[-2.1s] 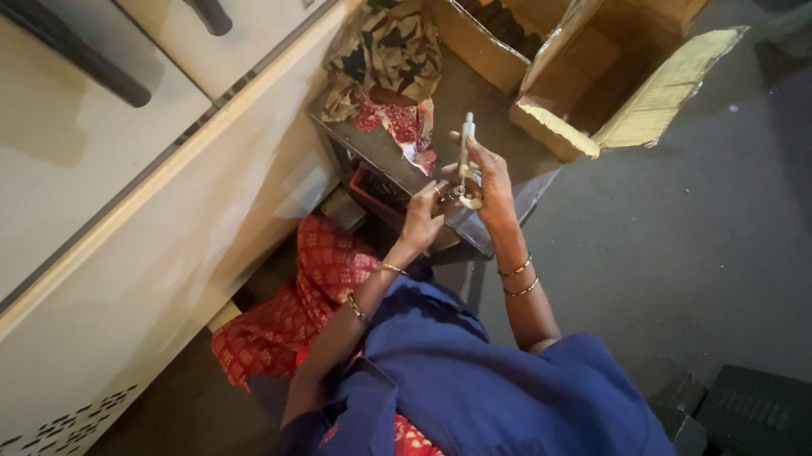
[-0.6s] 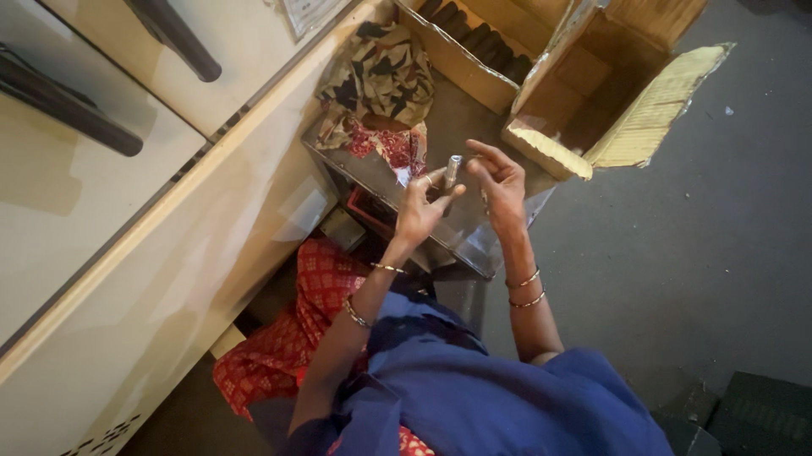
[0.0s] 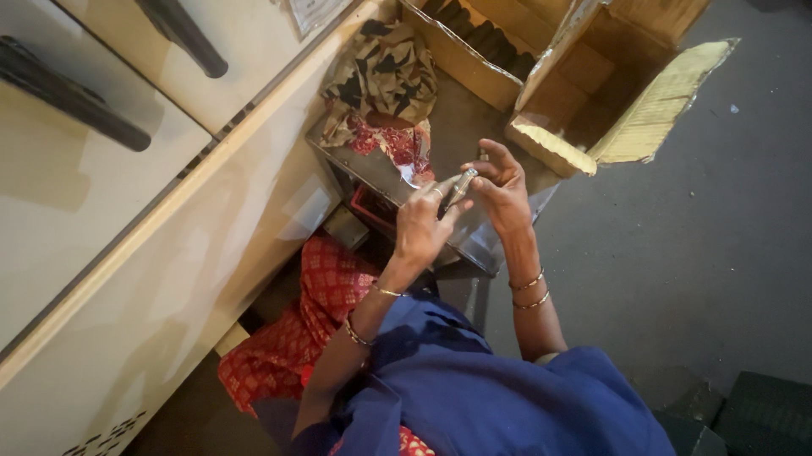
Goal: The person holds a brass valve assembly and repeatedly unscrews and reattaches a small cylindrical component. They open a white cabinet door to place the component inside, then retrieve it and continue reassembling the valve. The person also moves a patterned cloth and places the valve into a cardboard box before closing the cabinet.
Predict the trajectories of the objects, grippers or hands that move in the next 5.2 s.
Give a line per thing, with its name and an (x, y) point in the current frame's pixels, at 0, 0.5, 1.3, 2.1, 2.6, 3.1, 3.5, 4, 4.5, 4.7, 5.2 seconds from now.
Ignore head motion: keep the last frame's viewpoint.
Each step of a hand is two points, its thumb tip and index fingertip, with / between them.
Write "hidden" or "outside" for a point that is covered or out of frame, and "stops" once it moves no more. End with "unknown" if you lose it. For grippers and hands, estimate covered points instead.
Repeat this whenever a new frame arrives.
cylindrical metal part with dark base: (457, 193) (465, 203) (455, 215) (449, 200) (462, 195) (454, 196) (468, 203) (464, 210) (464, 208) (467, 206) (456, 195)
left hand: (469, 203)/(458, 179) (470, 215)/(480, 215) (447, 197)/(480, 215) (465, 217)/(443, 168) (463, 217)/(439, 172) (459, 214)/(433, 172) (461, 227)/(451, 184) (441, 209)/(464, 199) (450, 220)/(453, 202) (463, 229)/(449, 196) (443, 211)/(432, 192)
right hand: (474, 182)/(482, 143) (486, 186)/(483, 158) (480, 185)/(473, 155) (475, 173)/(479, 149) (489, 175)/(492, 144) (486, 178)/(492, 147) (499, 182)/(502, 152) (499, 178)/(500, 156) (490, 192)/(498, 150) (474, 206)/(492, 157) (441, 215)/(446, 177)

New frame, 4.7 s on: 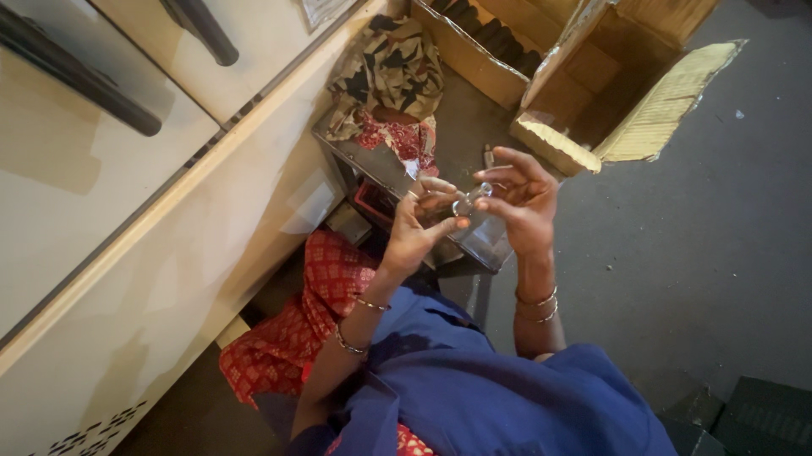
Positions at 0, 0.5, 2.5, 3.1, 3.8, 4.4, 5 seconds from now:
cylindrical metal part with dark base: (471, 200) (460, 189) (462, 168) stops
white sliding machine door with window and black handle: (80, 157) (80, 157) outside outside outside outside outside
left hand: (466, 223)/(453, 190) (447, 205)/(437, 187) outside outside outside outside outside
right hand: (478, 200)/(497, 151) (445, 209)/(451, 171) outside outside outside/(62, 14) outside/(62, 13) outside/(52, 11)

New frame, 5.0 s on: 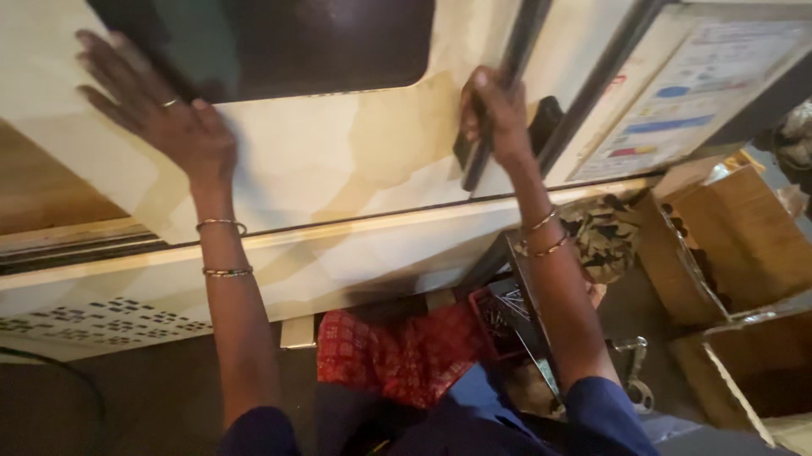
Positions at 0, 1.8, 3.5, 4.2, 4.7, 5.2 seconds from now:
cylindrical metal part with dark base: hidden hidden (508, 237) (585, 355) (575, 356) (573, 360)
white sliding machine door with window and black handle: (298, 117) (74, 149) (210, 191) hidden hidden hidden
left hand: (193, 89)/(114, 39) (201, 4)/(187, 27) unknown
right hand: (477, 73)/(474, 102) (278, 138)/(274, 106) (497, 244)/(509, 228) (581, 358)/(594, 351) (617, 377)/(623, 395) (603, 368)/(619, 367)

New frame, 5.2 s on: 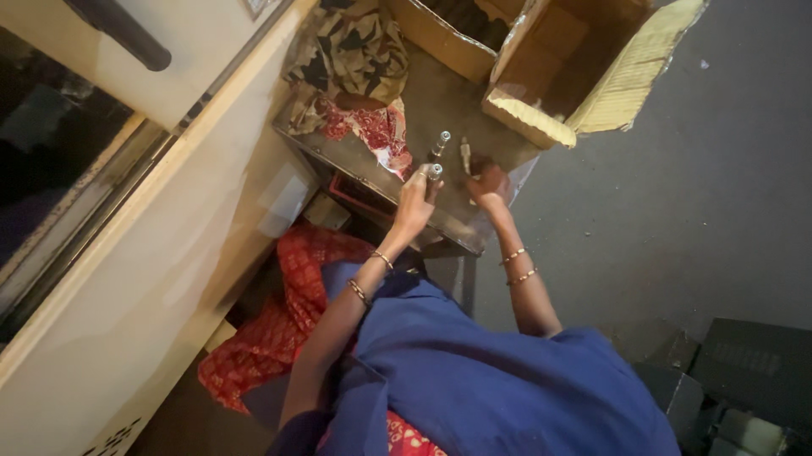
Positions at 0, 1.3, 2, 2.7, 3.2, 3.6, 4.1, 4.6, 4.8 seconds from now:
cylindrical metal part with dark base: (433, 181) (450, 217) (447, 216) stops
left hand: (441, 178)/(436, 163) (456, 222)/(459, 200) (450, 222)/(456, 195) (448, 220)/(450, 196) (449, 216)/(449, 194) (449, 217)/(451, 193) (451, 220)/(453, 196) stops
right hand: (457, 168)/(468, 155) (496, 153)/(458, 147) (506, 149)/(455, 142) (491, 148)/(453, 139) (471, 155)/(448, 139) (468, 156)/(450, 142) stops

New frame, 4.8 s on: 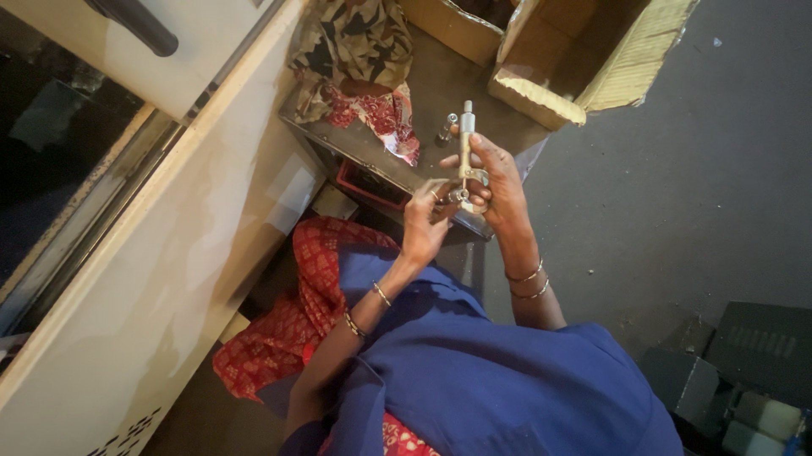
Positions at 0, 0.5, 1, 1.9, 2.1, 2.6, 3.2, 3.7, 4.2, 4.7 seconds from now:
right hand: (477, 137)/(455, 130) (497, 130)/(452, 128) (472, 140)/(453, 137) (491, 132)/(446, 133) (481, 132)/(445, 133) (463, 137)/(445, 139) (494, 125)/(442, 127) (484, 128)/(443, 130) (463, 136)/(442, 137) (475, 133)/(442, 134)

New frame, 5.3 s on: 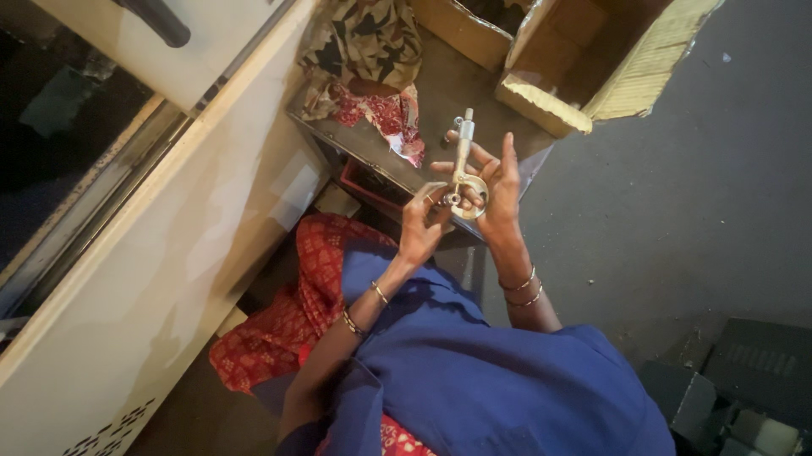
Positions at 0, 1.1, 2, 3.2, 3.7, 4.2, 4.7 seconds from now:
metal micrometer: (463, 165) (462, 167) (474, 164) hidden (477, 156) stops
cylindrical metal part with dark base: (447, 203) (445, 202) (424, 133) (461, 145) (390, 53) (388, 10) (389, 2)
olive and black patterned cloth: (359, 47) (359, 47) (359, 47) (344, 55) (284, 111) (304, 29) (332, 71)
red and white patterned cloth: (387, 118) (387, 118) (387, 118) hidden (310, 151) (343, 66) (355, 112)
left hand: (455, 211)/(454, 188) (454, 219)/(455, 189) (437, 130)/(432, 106) (358, 99)/(349, 70) (282, 125)/(256, 108) (299, 69)/(276, 36) (339, 102)/(337, 72)
right hand: (513, 136)/(449, 138) (464, 149)/(451, 148) (467, 143)/(469, 147) (456, 154)/(452, 139) (376, 43)/(382, 29) outside outside

